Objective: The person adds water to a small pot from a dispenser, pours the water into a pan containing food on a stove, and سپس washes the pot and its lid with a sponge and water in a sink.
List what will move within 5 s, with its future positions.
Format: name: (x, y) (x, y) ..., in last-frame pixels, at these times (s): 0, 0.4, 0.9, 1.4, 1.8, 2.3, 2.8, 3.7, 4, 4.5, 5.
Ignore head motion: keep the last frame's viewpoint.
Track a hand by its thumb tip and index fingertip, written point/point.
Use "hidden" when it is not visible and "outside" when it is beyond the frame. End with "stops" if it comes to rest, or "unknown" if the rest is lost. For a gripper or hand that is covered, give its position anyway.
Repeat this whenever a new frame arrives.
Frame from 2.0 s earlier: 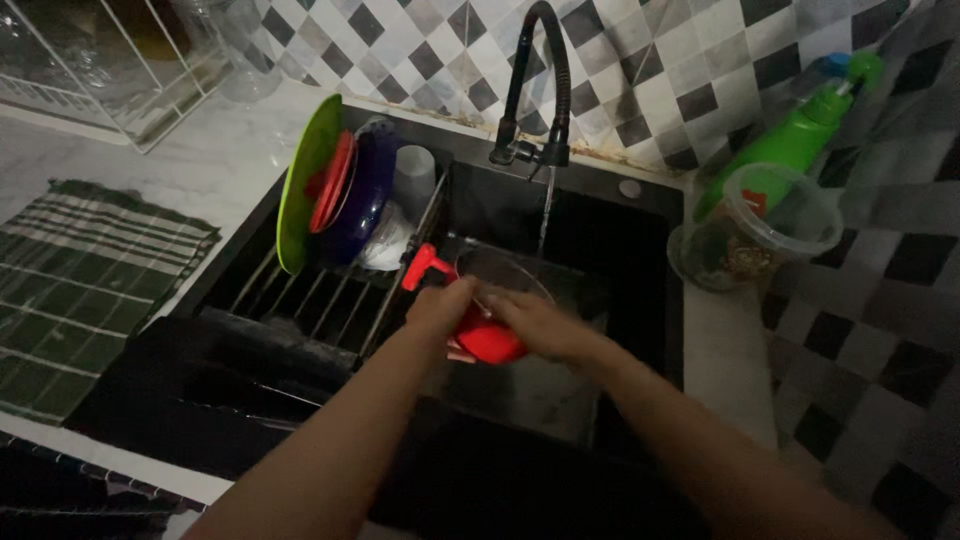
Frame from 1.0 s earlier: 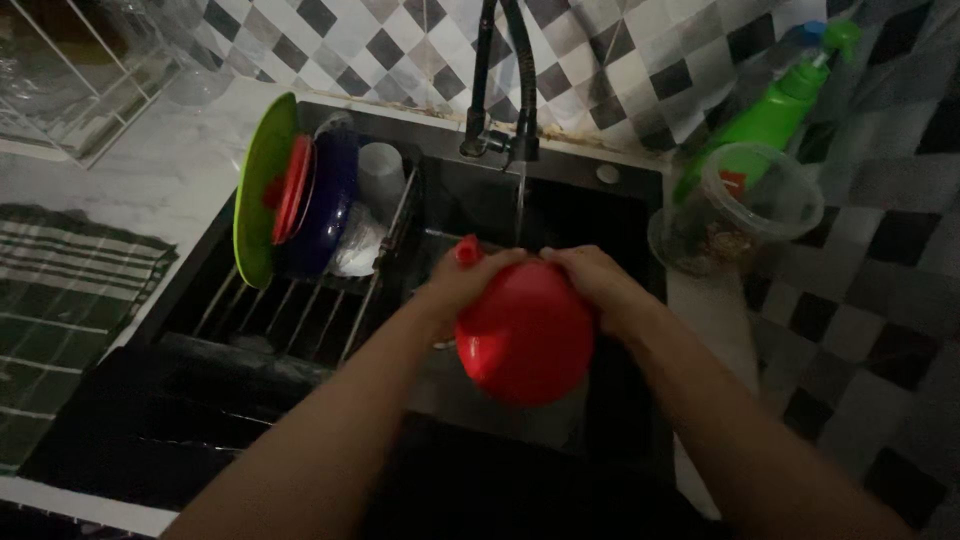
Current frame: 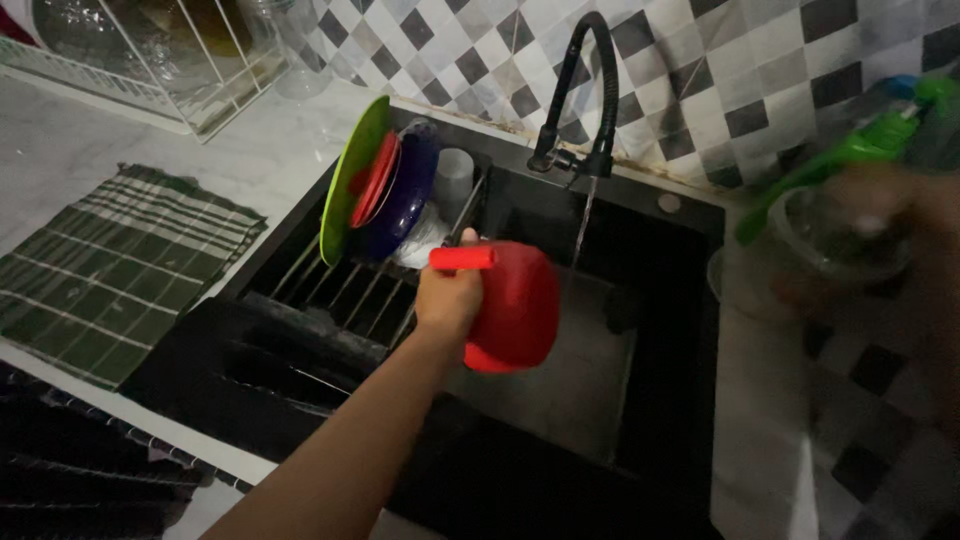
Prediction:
small red pot with handle: (507, 305) (495, 291) (469, 303) (477, 297) (481, 299) (481, 269) (519, 255) (505, 307) (514, 303) (506, 314) (509, 326)
green scouring sponge: (822, 237) (546, 232) (476, 284) (487, 306) (451, 391) hidden (620, 307) (771, 159) (737, 230) (690, 242) (723, 246)
left hand: (473, 233)/(483, 264) (466, 231)/(475, 243) (483, 256)/(474, 253) (458, 237)/(467, 249) (446, 225)/(459, 230) (447, 218)/(485, 214) (435, 218)/(482, 219) (492, 259)/(500, 263) (504, 266)/(510, 262) (506, 282)/(509, 278) (507, 305)/(514, 280)
right hand: (759, 173)/(776, 184) (544, 186)/(563, 192) (504, 193)/(490, 202) (520, 211)/(516, 203) (489, 230)/(500, 199) (469, 282)/(461, 252) (599, 212)/(577, 219) (811, 151)/(847, 113) (725, 213)/(757, 209) (689, 230)/(729, 209) (633, 259)/(643, 255)

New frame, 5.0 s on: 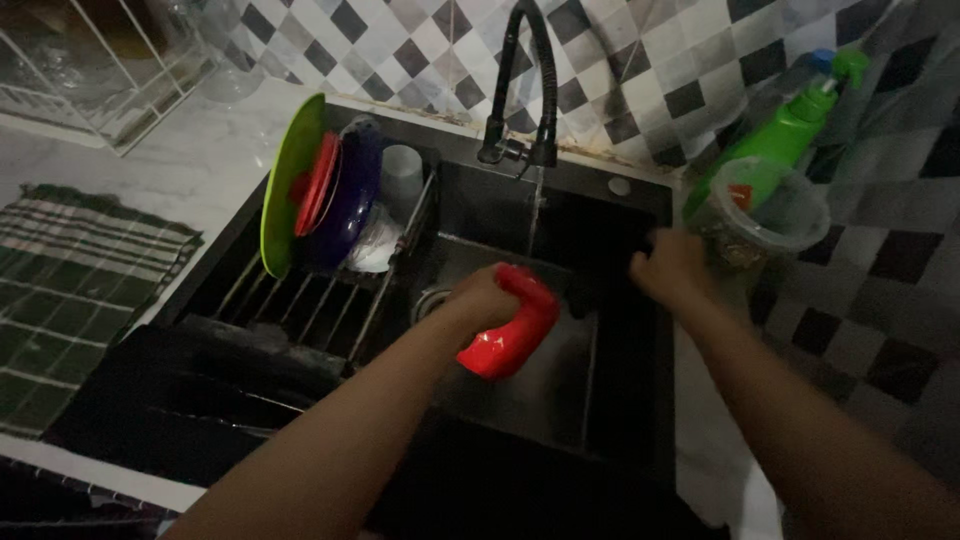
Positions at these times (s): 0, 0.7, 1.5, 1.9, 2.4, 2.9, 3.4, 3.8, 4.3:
small red pot with handle: (509, 326) (528, 337) (503, 307) (519, 314) (526, 290) (509, 317) (530, 343) (509, 304) (617, 306)
chrome faucet handle: (514, 150) (514, 150) (514, 150) (514, 150) (514, 150) (514, 150) (514, 150) (514, 150) (589, 108)
left hand: (507, 304)/(513, 277) (527, 326)/(541, 304) (539, 285)/(522, 259) (509, 235)/(506, 261) (496, 263)/(507, 304) (483, 244)/(478, 248) (547, 266)/(544, 264) (503, 286)/(513, 293) (579, 276)/(585, 291)
right hand: (634, 253)/(643, 248) (569, 218)/(554, 229) (546, 263)/(533, 264) (565, 244)/(574, 270) (573, 240)/(573, 265) (529, 248)/(522, 268) (531, 310)/(521, 299) (542, 314)/(519, 298) (607, 157)/(590, 122)

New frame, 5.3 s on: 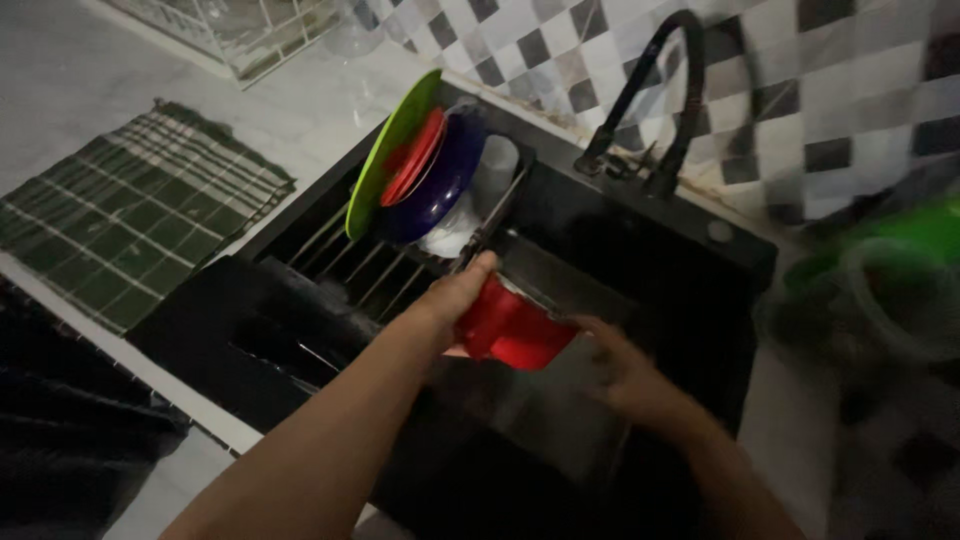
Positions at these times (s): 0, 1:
small red pot with handle: (521, 321) (363, 276)
left hand: (496, 253)/(497, 288) (240, 295)/(254, 310)
right hand: (578, 384)/(566, 325) (406, 266)/(398, 284)

